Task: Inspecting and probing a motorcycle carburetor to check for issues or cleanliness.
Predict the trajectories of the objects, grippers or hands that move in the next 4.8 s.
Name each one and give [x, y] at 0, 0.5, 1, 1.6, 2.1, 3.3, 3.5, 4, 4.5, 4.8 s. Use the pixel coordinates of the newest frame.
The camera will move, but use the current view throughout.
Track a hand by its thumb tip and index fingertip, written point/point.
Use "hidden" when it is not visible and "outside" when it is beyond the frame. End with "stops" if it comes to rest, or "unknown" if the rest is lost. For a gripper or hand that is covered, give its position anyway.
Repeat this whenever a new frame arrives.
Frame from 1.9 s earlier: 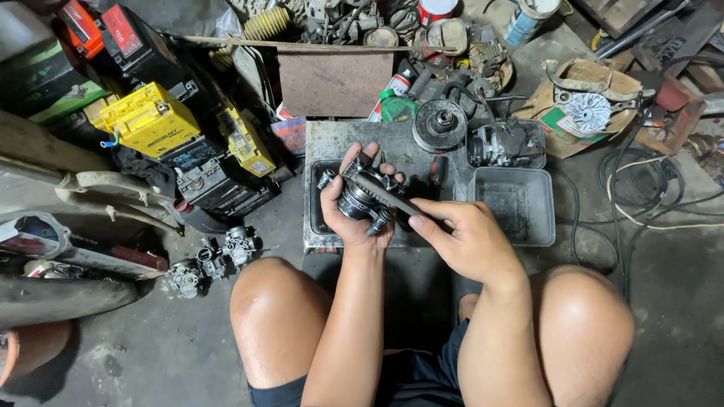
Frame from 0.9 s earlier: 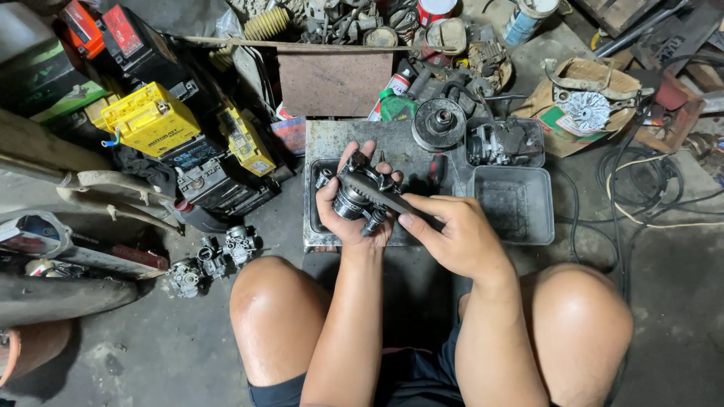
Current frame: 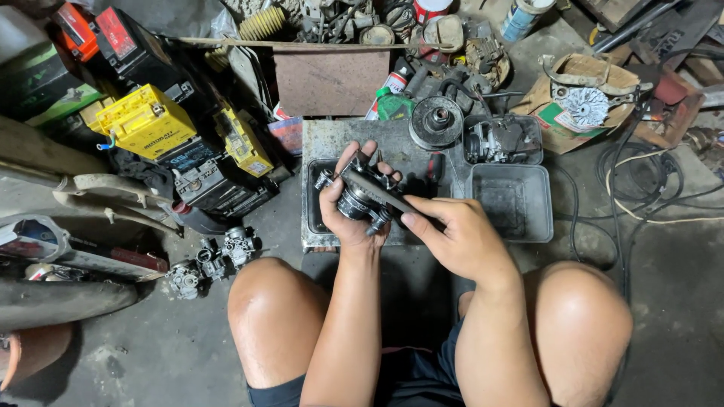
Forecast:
dark-handled wire brush: [391, 199] [390, 194] [394, 193] [395, 192] [392, 192] [400, 192] [399, 193] [422, 185] [400, 207] [394, 209]
left hand: [340, 182]/[354, 143] [346, 182]/[355, 145] [350, 181]/[363, 144] [343, 176]/[363, 144] [348, 177]/[355, 146] [347, 174]/[360, 147] [339, 174]/[358, 144] [318, 182]/[360, 148] [318, 175]/[349, 148] [311, 175]/[339, 148]
right hand: [405, 214]/[395, 197] [398, 207]/[396, 190] [396, 204]/[399, 188] [402, 206]/[399, 196] [396, 202]/[400, 223] [409, 201]/[399, 191] [412, 204]/[403, 190] [432, 199]/[425, 217] [409, 219]/[404, 202] [408, 219]/[399, 204]

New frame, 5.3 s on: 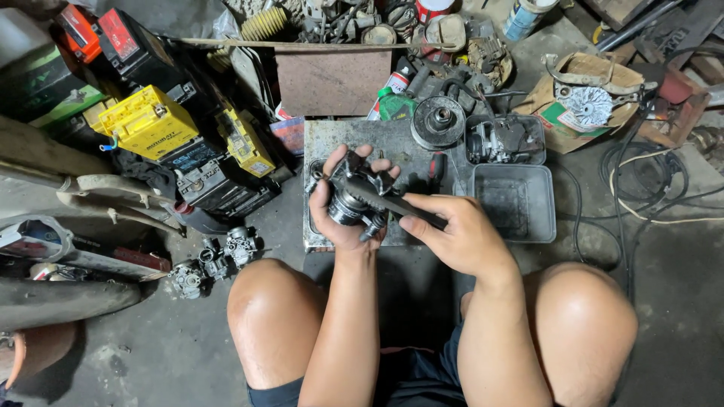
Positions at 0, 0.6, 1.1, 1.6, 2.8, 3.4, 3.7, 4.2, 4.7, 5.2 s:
dark-handled wire brush: [396, 205] [385, 197] [385, 198] [393, 200] [384, 195] [397, 200] [414, 205] [449, 156] [437, 182] [439, 183]
left hand: [320, 181]/[342, 148] [331, 184]/[345, 146] [328, 183]/[341, 149] [319, 180]/[335, 146] [335, 184]/[345, 148] [338, 185]/[344, 150] [323, 182]/[327, 146] [317, 180]/[320, 151] [322, 180]/[328, 148] [325, 180]/[330, 148]
right hand: [402, 217]/[397, 197] [398, 213]/[395, 191] [400, 213]/[392, 193] [405, 213]/[398, 193] [395, 208]/[393, 192] [409, 211]/[404, 198] [428, 214]/[422, 196] [452, 177]/[446, 183] [443, 187]/[444, 186] [450, 196]/[450, 192]

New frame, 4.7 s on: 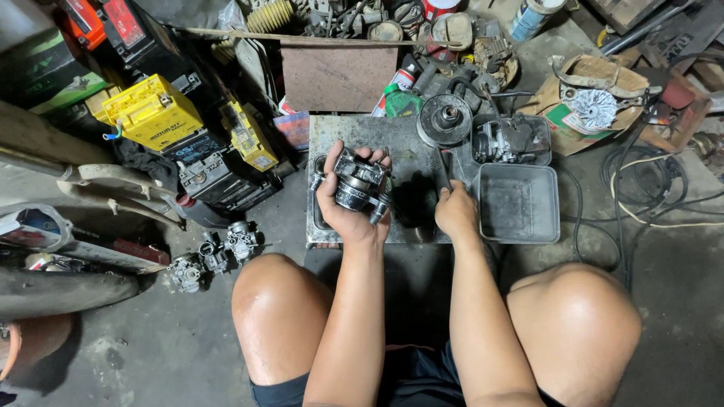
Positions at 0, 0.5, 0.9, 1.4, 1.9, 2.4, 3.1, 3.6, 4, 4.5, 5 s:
black and silver metal caliper-like part: [355, 183] [357, 183] [357, 183] [359, 184] [368, 193] [368, 193] [377, 171] [401, 176] [403, 178] [394, 173] [394, 172]
dark-handled wire brush: [443, 181] [448, 182] [455, 183] [457, 182] [462, 165] stops
dark green cloth: [415, 199] [415, 199] [415, 199] [415, 199] [415, 199] [418, 196] [443, 195] [440, 200] [448, 197] [443, 211] [428, 209]
left hand: [332, 175]/[338, 143] [335, 175]/[340, 143] [335, 174]/[341, 143] [336, 174]/[343, 144] [333, 185]/[357, 146] [332, 184]/[360, 146] [339, 163]/[355, 130] [365, 173]/[377, 140] [364, 170]/[394, 137] [365, 174]/[375, 142] [372, 173]/[369, 144]
right hand: [448, 186]/[449, 185] [455, 195]/[454, 192] [457, 204]/[464, 197] [454, 206]/[464, 191] [433, 214]/[442, 200] [434, 177]/[428, 172] [459, 163]/[455, 150] [453, 170]/[443, 154] [459, 168]/[450, 153] [442, 185]/[438, 162] [409, 201]/[405, 185]

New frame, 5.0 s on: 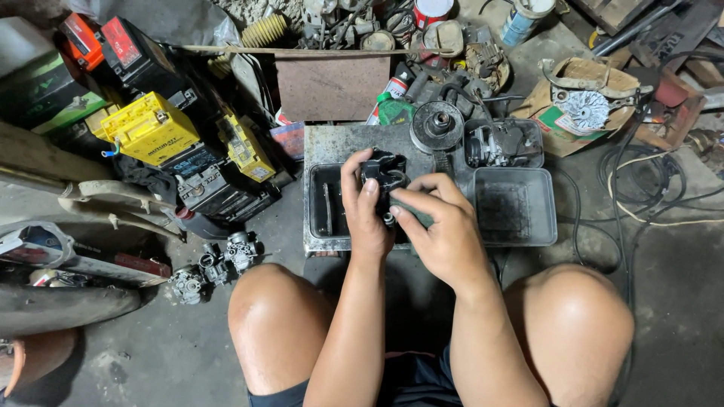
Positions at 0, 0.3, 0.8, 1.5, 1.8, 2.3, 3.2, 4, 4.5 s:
black and silver metal caliper-like part: [384, 181] [385, 183] [386, 184] [393, 184] [397, 183] [389, 188] [386, 187] [390, 190] [398, 200]
dark green cloth: [417, 216] [417, 217] [415, 216] [416, 216] [418, 217] [446, 218] [437, 220] [435, 218] [462, 214]
left hand: [362, 182]/[359, 154] [367, 183]/[364, 155] [379, 180]/[371, 157] [390, 181]/[382, 157] [395, 179]/[388, 156] [348, 177]/[376, 151] [346, 171]/[374, 149] [350, 177]/[378, 151] [355, 187]/[393, 156]
right hand: [398, 209]/[394, 193] [401, 209]/[393, 194] [409, 211]/[392, 195] [410, 213]/[401, 199] [422, 209]/[410, 197] [445, 194]/[432, 181] [425, 205]/[415, 191] [423, 205]/[411, 194] [459, 194]/[461, 173]

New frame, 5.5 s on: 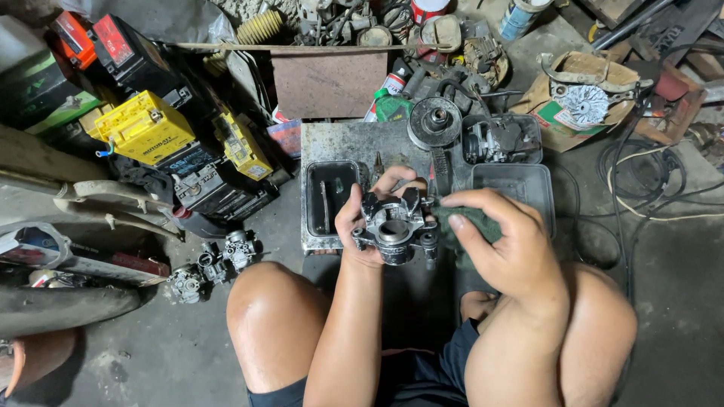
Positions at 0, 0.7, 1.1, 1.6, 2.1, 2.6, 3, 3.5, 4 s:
black and silver metal caliper-like part: [395, 226] [403, 232] [410, 231] [405, 230] [420, 230] [424, 226] [418, 220] [420, 210] [419, 209]
dark green cloth: [471, 231] [466, 259] [478, 248] [467, 240] [477, 240] [467, 230] [469, 229] [465, 227] [459, 220]
left hand: [355, 186]/[412, 172] [376, 186]/[421, 176] [383, 185]/[429, 177] [380, 185]/[425, 175] [397, 190]/[431, 175] [415, 191]/[438, 177] [407, 185]/[424, 172] [431, 213]/[427, 173] [423, 202]/[424, 178]
right hand: [455, 211]/[441, 199] [453, 257]/[418, 230] [460, 243]/[444, 232] [453, 236]/[445, 215] [445, 226]/[469, 205] [436, 220]/[454, 204] [447, 215]/[454, 188] [450, 207]/[455, 186] [444, 211]/[445, 185]

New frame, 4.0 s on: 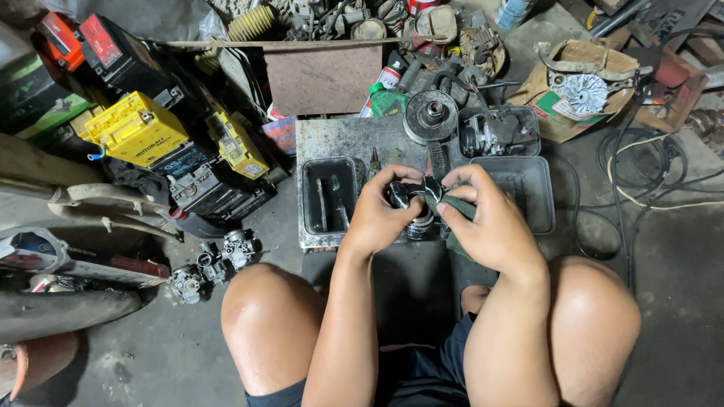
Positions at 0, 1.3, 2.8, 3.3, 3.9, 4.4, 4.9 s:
black and silver metal caliper-like part: [416, 206] [425, 210] [429, 200] [427, 196] [429, 204] [406, 192] [385, 187]
dark green cloth: [456, 217] [476, 215] [463, 216] [465, 200] [458, 197] [458, 181] [428, 180]
left hand: [420, 199]/[420, 174] [395, 169]/[417, 171] [410, 167]/[429, 155] [407, 170]/[419, 148] [410, 175]/[426, 151] [361, 167]/[386, 147] [333, 167]/[359, 151]
right hand: [441, 208]/[442, 181] [465, 194]/[466, 180] [456, 180]/[468, 174] [474, 173]/[477, 160] [441, 192]/[446, 178] [488, 161]/[493, 146] [433, 157]/[429, 150]

